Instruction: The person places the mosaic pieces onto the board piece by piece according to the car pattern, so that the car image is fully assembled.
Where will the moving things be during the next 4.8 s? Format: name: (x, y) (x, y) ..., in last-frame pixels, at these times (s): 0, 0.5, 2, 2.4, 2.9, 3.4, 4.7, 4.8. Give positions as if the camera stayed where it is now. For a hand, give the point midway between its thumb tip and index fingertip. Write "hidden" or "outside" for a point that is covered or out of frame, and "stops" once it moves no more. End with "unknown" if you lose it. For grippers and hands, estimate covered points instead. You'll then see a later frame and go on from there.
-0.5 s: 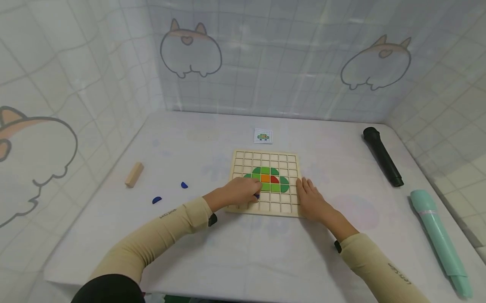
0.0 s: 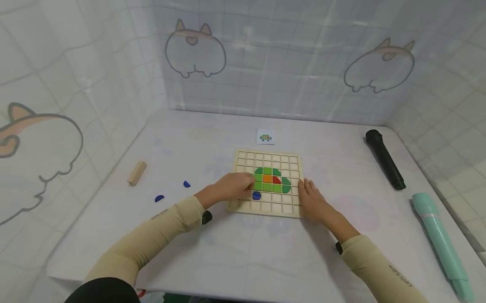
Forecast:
blue semicircle mosaic piece: (187, 183) hidden (227, 175) (275, 192) (279, 197) stops
left hand: (243, 195) (189, 184) (218, 179) (266, 193) (272, 199) (271, 197) (153, 198) (153, 197)

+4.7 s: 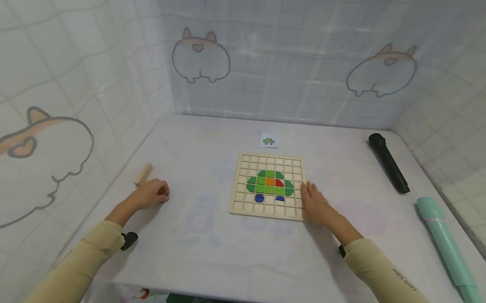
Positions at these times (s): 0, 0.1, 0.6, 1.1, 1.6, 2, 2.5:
left hand: (159, 199) (158, 198) (162, 198) (239, 191) (276, 200) (276, 207) (275, 207)

